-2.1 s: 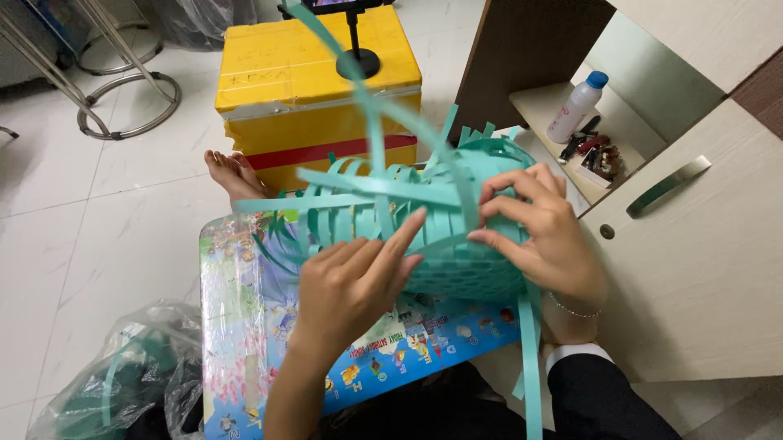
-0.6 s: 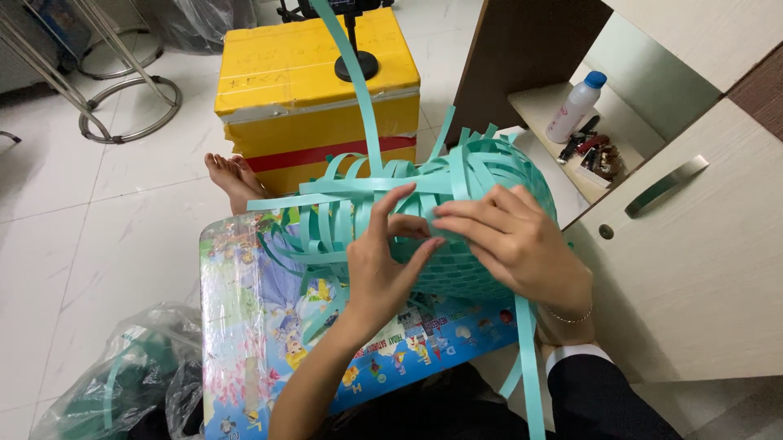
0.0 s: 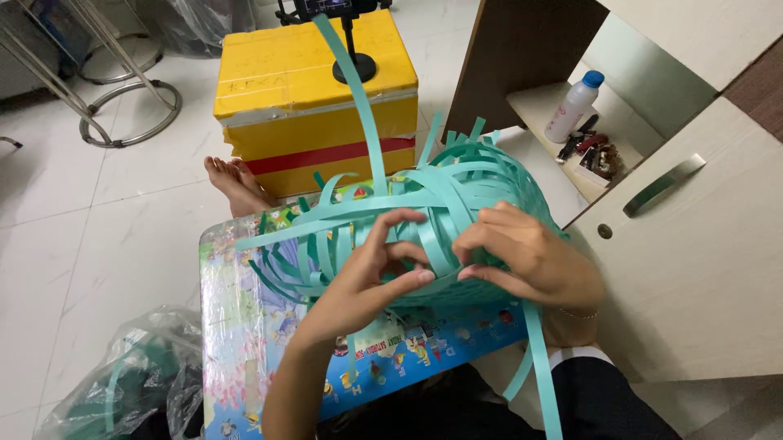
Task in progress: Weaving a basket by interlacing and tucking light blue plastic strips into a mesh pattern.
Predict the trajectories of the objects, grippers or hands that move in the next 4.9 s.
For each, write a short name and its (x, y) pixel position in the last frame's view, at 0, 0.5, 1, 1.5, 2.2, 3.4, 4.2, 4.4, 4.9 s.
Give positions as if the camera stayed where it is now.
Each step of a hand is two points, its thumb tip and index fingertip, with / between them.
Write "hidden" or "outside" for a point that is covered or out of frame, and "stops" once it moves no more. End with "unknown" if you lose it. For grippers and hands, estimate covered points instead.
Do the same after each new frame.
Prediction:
light blue woven plastic strip basket: (422, 232) (426, 228) (419, 231) (421, 229) (420, 228) (428, 222) (432, 218) stops
left hand: (426, 278)/(423, 214) (431, 261)/(415, 239) (434, 290)/(421, 309) (441, 241)/(436, 236) (438, 248)/(440, 254) (423, 229)/(420, 210) (421, 247)/(435, 247) (421, 233)/(417, 230) (407, 228)/(416, 213)
right hand: (462, 269)/(457, 258) (447, 226)/(451, 231) (452, 229)/(448, 222) (452, 219)/(451, 221) (450, 229)/(457, 224) (450, 224)/(465, 223) (455, 207)/(467, 199) (453, 211)/(468, 203) (453, 216)/(467, 216)

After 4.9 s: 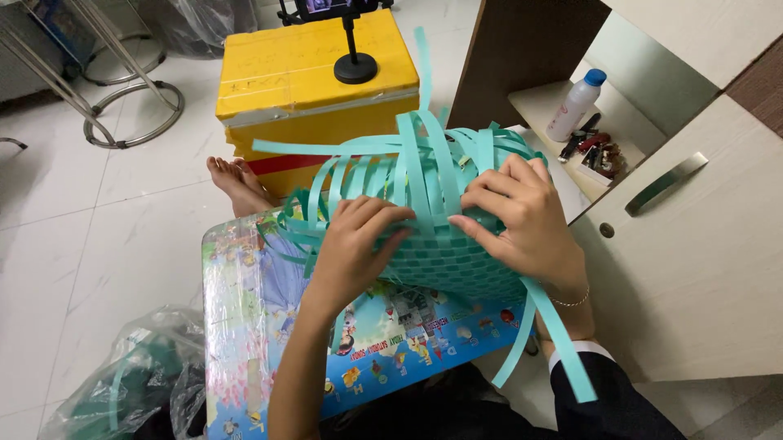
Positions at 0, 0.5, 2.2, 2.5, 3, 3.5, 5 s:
left hand: (405, 226)/(414, 211) (398, 208)/(411, 209) (412, 238)/(369, 306) (391, 215)/(380, 208) (395, 210)/(394, 190) (366, 220)/(365, 217) (370, 199)/(372, 183)
right hand: (451, 213)/(465, 213) (452, 223)/(466, 225) (474, 180)/(483, 185) (463, 196)/(470, 200) (519, 172)/(496, 169) (533, 188)/(509, 192) (501, 200)/(488, 197)

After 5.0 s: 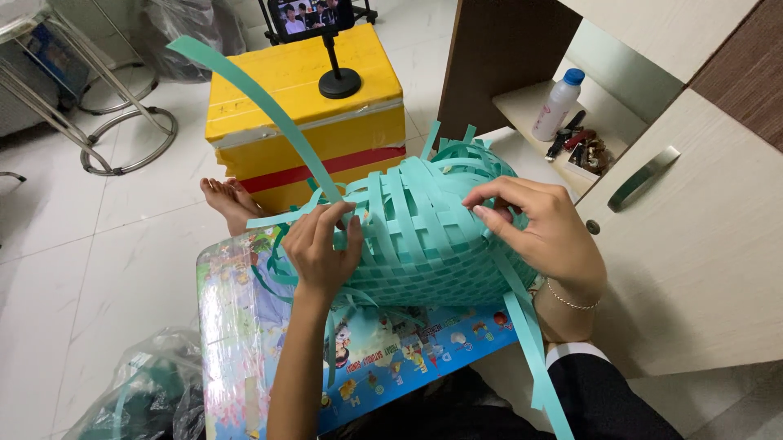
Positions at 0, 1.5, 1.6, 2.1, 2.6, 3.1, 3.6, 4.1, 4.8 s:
light blue woven plastic strip basket: (410, 235) (386, 243) (387, 244) (392, 240) (397, 238) stops
left hand: (353, 214)/(354, 198) (346, 221)/(351, 217) (345, 224)/(350, 219) (344, 229)/(349, 224) (343, 226)/(346, 221) (343, 230)/(342, 223) (347, 228)/(349, 222) (347, 223)/(345, 223) (353, 227)/(354, 225)
right hand: (479, 207)/(466, 205) (460, 213)/(451, 215) (467, 213)/(457, 215) (473, 217)/(463, 218) (463, 238)/(455, 227) (452, 259)/(439, 241) (445, 260)/(431, 233) (441, 264)/(424, 226) (439, 269)/(416, 227)

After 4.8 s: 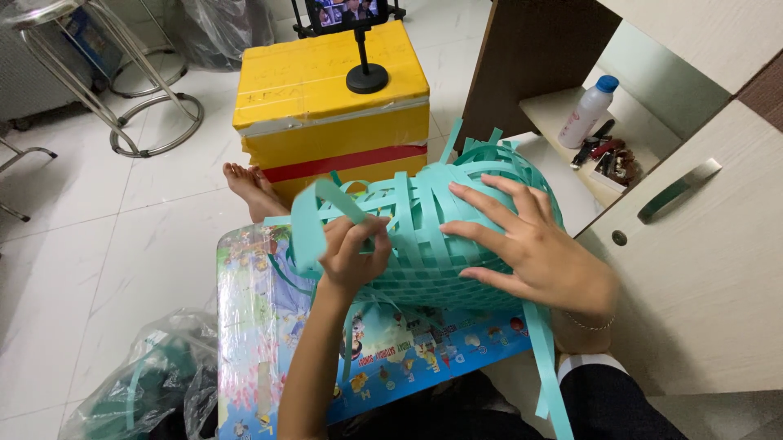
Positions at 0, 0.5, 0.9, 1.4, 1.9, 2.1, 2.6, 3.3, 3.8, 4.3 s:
light blue woven plastic strip basket: (426, 235) (426, 233) (430, 235) (431, 232) (429, 234) (426, 236) (431, 226) (433, 222) (430, 230) (443, 250)
left hand: (379, 222)/(381, 220) (380, 222)/(383, 224) (380, 225)/(384, 227) (372, 225)/(384, 219) (377, 226)/(390, 219) (379, 228)/(392, 222) (397, 236)/(377, 184) (403, 246)/(383, 177) (415, 248)/(384, 186) (418, 278)/(386, 229)
right hand: (464, 270)/(444, 226) (480, 255)/(476, 196) (491, 260)/(496, 206) (495, 257)/(495, 209) (498, 254)/(503, 218) (498, 252)/(504, 218) (511, 250)/(524, 222) (506, 251)/(522, 222) (498, 252)/(513, 221) (491, 278)/(499, 250)

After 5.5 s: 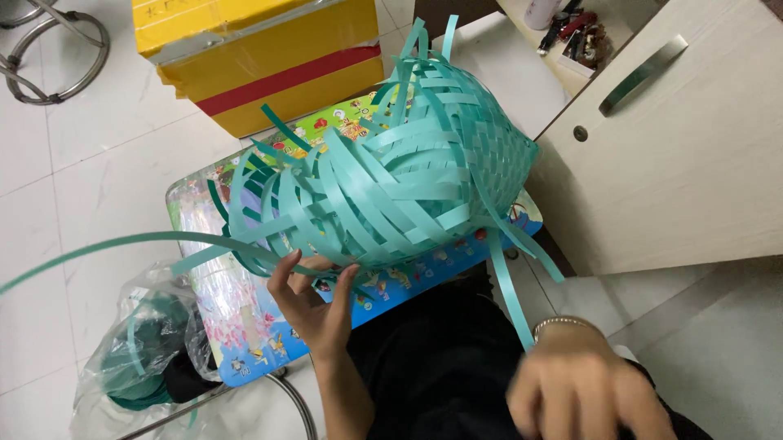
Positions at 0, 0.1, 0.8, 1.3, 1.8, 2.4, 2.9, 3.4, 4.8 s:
light blue woven plastic strip basket: (389, 183) (388, 182) (387, 184) (383, 179) (386, 179) (393, 185) (399, 183) (416, 184) (397, 190)
left hand: (357, 269)/(297, 253) (361, 265)/(304, 246) (407, 207)/(375, 148) (370, 198)/(320, 143) (370, 250)/(341, 175) (330, 227)/(304, 158) (369, 270)/(355, 246) (374, 270)/(371, 257) (394, 247)/(427, 233)
right hand: (558, 419)/(589, 424) (526, 376)/(545, 376) (429, 214)/(414, 192) (409, 199)/(389, 181) (423, 209)/(404, 198) (439, 214)/(421, 202) (443, 212)/(413, 206) (453, 236)/(426, 234) (469, 195)/(481, 171)

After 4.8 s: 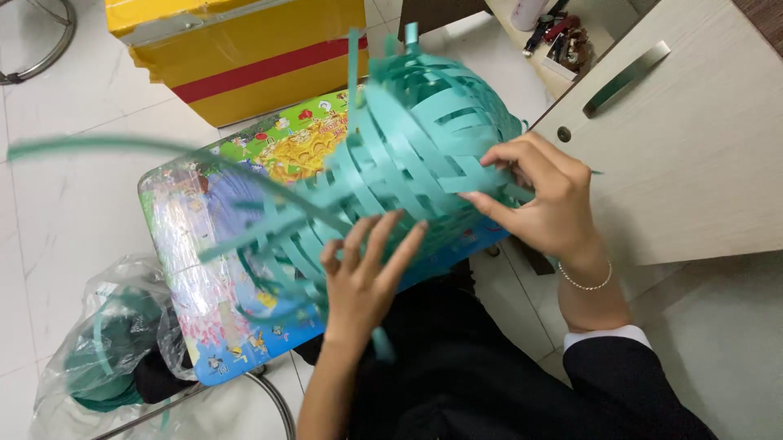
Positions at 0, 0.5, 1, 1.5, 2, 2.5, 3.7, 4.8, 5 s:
light blue woven plastic strip basket: (394, 183) (394, 161) (396, 161) (396, 159) (395, 161) (395, 161) (394, 167) (379, 164) (375, 164)
left hand: (389, 242)/(424, 227) (441, 227)/(425, 195) (431, 233)/(396, 201) (433, 225)/(385, 198) (424, 220)/(385, 192) (425, 219)/(379, 196) (406, 229)/(402, 217) (411, 255)/(403, 248) (417, 253)/(415, 228)
right hand: (468, 190)/(481, 165) (449, 190)/(461, 192) (454, 202)/(454, 206) (500, 194)/(500, 185) (455, 175)/(442, 141) (442, 206)/(444, 192) (427, 212)/(399, 157) (444, 214)/(425, 160) (436, 223)/(421, 170)

